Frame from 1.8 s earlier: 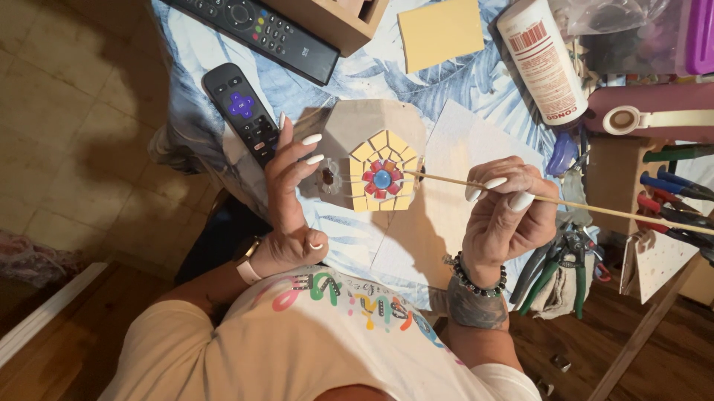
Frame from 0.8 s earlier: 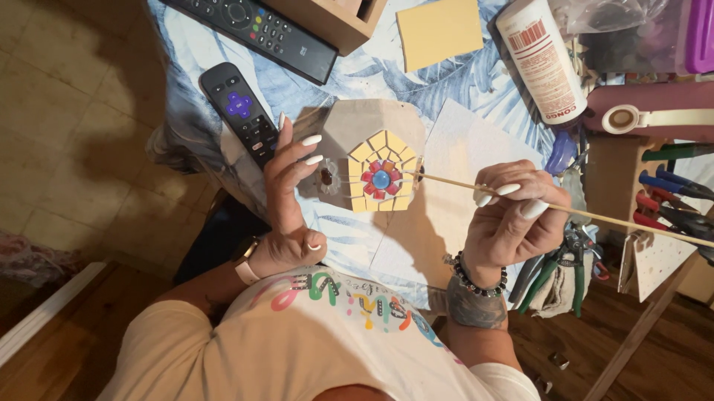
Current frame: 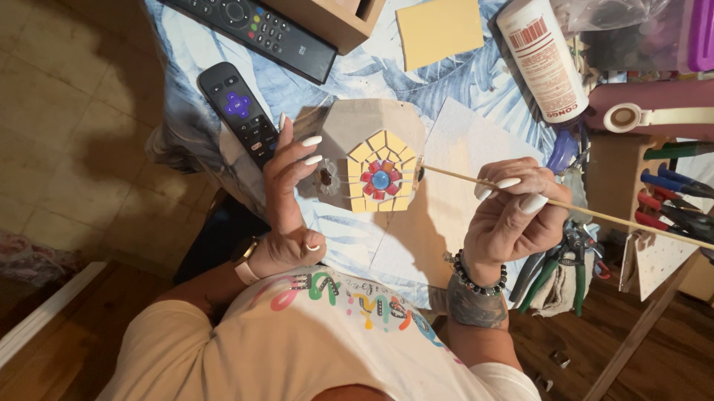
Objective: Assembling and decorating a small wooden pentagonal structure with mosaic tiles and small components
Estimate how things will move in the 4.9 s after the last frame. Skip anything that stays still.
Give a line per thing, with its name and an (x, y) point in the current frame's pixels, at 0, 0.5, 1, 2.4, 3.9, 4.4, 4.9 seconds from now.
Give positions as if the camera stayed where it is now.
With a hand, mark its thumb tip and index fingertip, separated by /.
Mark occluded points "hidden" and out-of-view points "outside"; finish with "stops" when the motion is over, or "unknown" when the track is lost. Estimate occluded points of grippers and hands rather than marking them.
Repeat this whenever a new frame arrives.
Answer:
long wooden skewer: (571, 207) (571, 206) (570, 207) (598, 233) (592, 233) stops
left hand: (316, 252)/(316, 163) (317, 252)/(316, 162) (317, 254)/(319, 162) (332, 257)/(323, 169) stops
right hand: (539, 202)/(510, 191) (535, 201)/(509, 191) (535, 201)/(508, 190) (532, 224)/(498, 208) (530, 227)/(493, 210) stops

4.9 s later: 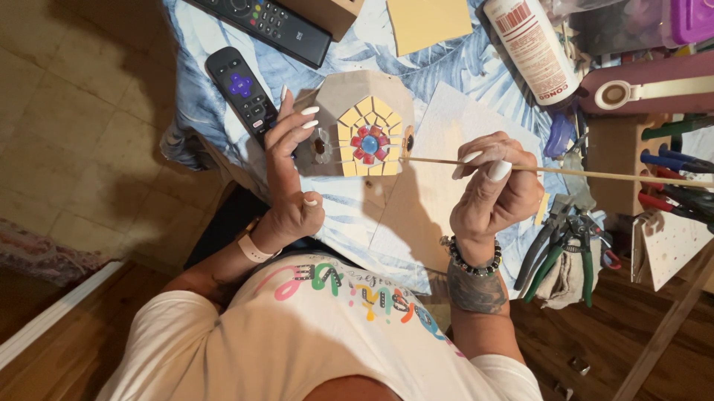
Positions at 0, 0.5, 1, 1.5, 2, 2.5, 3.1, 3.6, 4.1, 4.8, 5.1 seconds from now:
long wooden skewer: (560, 170) (590, 180) (626, 212) (626, 216) outside outside outside outside (594, 232) (539, 235) (570, 212)
left hand: (316, 204)/(314, 128) (311, 203)/(310, 127) (298, 212)/(302, 135) (301, 212)/(305, 136) (316, 227)/(315, 143) (345, 242)/(339, 153) (348, 236)/(337, 153) (333, 293)/(326, 214) (406, 290)/(421, 273) (406, 251)/(417, 239) (397, 242)/(406, 235)
right hand: (500, 168)/(472, 162) (554, 174)/(526, 164) (647, 195)/(612, 182) (658, 201)/(628, 185) outside/(676, 224) outside outside outside/(653, 265) (545, 255)/(542, 256) (499, 255)/(506, 252) (498, 247)/(500, 249)

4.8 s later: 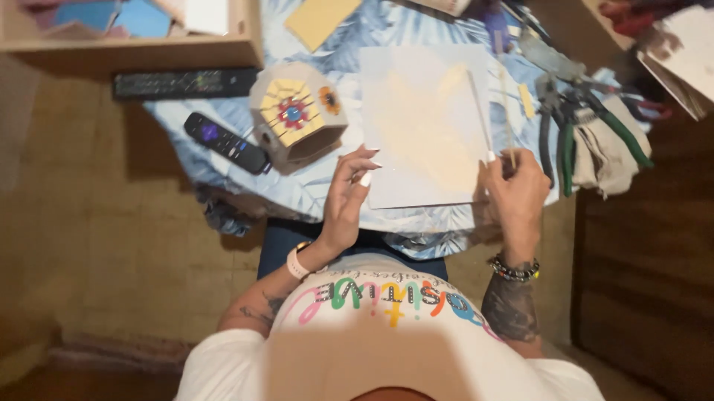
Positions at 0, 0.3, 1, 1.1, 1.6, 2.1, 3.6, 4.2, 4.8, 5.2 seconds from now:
long wooden skewer: (505, 117) (526, 82) (501, 99) (519, 97) (545, 86) (635, 68) hidden (381, 29) stops
white paper sheet with yellow smears: (426, 126) (431, 123) (431, 127) (432, 127) (433, 130) (468, 126) hidden hidden hidden hidden
green-handled tile nippers: (582, 117) (582, 117) (582, 117) (582, 117) (582, 117) (582, 117) (582, 117) (582, 117) (582, 123) (600, 111)
left hand: (367, 180)/(376, 169) (358, 178)/(366, 171) (357, 182)/(364, 176) (357, 184)/(364, 179) (346, 203)/(356, 199) (300, 245)/(317, 232) (209, 183)/(228, 175) (312, 209)/(318, 197) (504, 224)/(509, 210) (497, 183)/(498, 170)
right hand: (493, 160)/(504, 156) (496, 157)/(503, 159) (489, 159)/(497, 157) (492, 157)/(499, 154) (494, 164)/(499, 162) (540, 166)/(544, 153) outside (554, 85)/(552, 70) (630, 147)/(650, 151) (673, 124)/(692, 142)

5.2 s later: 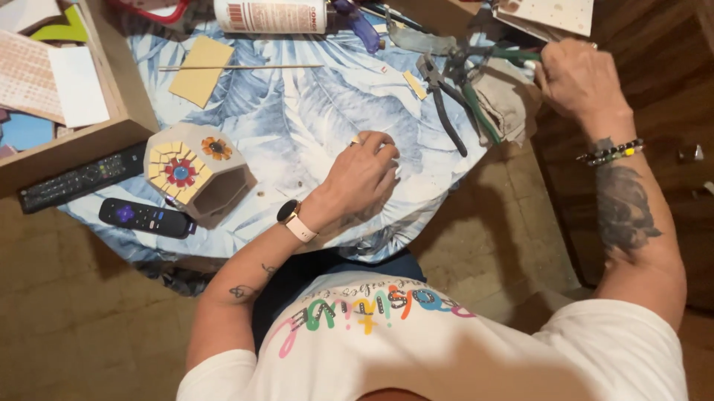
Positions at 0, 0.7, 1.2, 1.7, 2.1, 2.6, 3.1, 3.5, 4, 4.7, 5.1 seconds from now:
green-handled tile nippers: (474, 69) (352, 120) (68, 368) (28, 385) (89, 339) (224, 265) (280, 201) (315, 150) (314, 152) (295, 169) (306, 141)
folded beige cloth: (504, 102) (487, 87) (483, 84) (317, 211) (265, 142) (415, 135) (500, 116) (482, 65) (499, 82) stops
black-handled pliers: (443, 95) (443, 95) (443, 95) (443, 95) (443, 95) (443, 95) (443, 95) (443, 95) (436, 87) (342, 83) (361, 61)
left hand: (395, 167)/(393, 154) (367, 149)/(374, 96) (117, 373)/(100, 300) (65, 399)/(42, 333) (105, 357)/(108, 296) (240, 288)/(250, 243) (287, 226)/(310, 202) (320, 171)/(341, 155) (318, 162)/(333, 154) (298, 175)/(316, 163) (310, 150)/(327, 140)
right hand: (535, 59)/(559, 70) (472, 105)/(491, 84) (491, 101)/(498, 79) (329, 223)/(309, 210) (248, 173)/(227, 148) (395, 155)/(398, 127) (495, 141)/(494, 110) (466, 95)/(472, 65) (436, 114)/(456, 121) (351, 108)/(364, 108) (368, 91)/(379, 79)

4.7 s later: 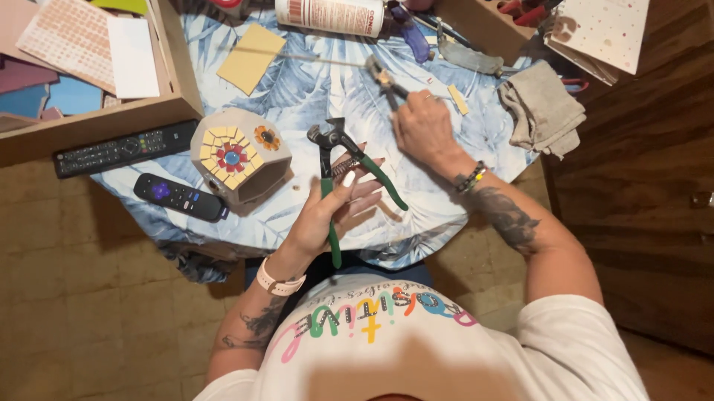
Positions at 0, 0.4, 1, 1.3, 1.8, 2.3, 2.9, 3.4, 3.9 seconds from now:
green-handled tile nippers: (344, 167) (363, 139) (435, 76) (433, 67) (413, 76) stops
black-handled pliers: (390, 89) (418, 71) stops
left hand: (351, 173)/(363, 164) (367, 151)/(378, 143) (460, 83)/(429, 61) (417, 131)/(406, 105) (381, 147)/(407, 142) (385, 195)/(432, 121) (339, 300)/(364, 279) (332, 279)/(324, 281) (204, 318)/(193, 315)
right hand: (397, 115)/(409, 117) (421, 101)/(432, 90) (426, 143)/(466, 63) (435, 121)/(477, 55) (432, 107)/(478, 53) (457, 179)/(442, 113) (402, 279)/(378, 265) (322, 288)/(336, 283) (475, 307)/(460, 302)

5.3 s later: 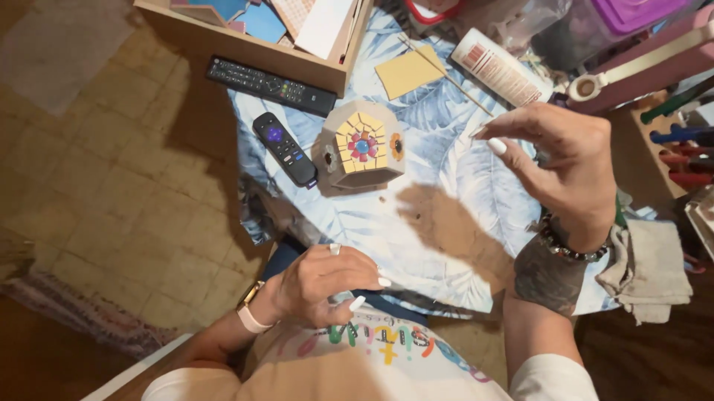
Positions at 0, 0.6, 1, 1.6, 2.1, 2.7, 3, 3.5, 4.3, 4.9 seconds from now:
left hand: (354, 298)/(376, 281) (339, 276)/(347, 245) (327, 294)/(326, 261) (335, 242)/(332, 220) (317, 207)/(319, 187) (323, 187)/(314, 170) (336, 185)/(326, 166) (303, 172)/(294, 150) (369, 227)/(340, 174) (371, 226)/(344, 172)
right hand: (492, 138)/(486, 132) (466, 158)/(460, 154) (473, 183)/(469, 175) (470, 151)/(464, 140) (456, 129)/(456, 119) (416, 146)/(419, 127) (398, 168)/(400, 148) (444, 135)/(452, 122) (437, 133)/(446, 126) (439, 133)/(447, 126)

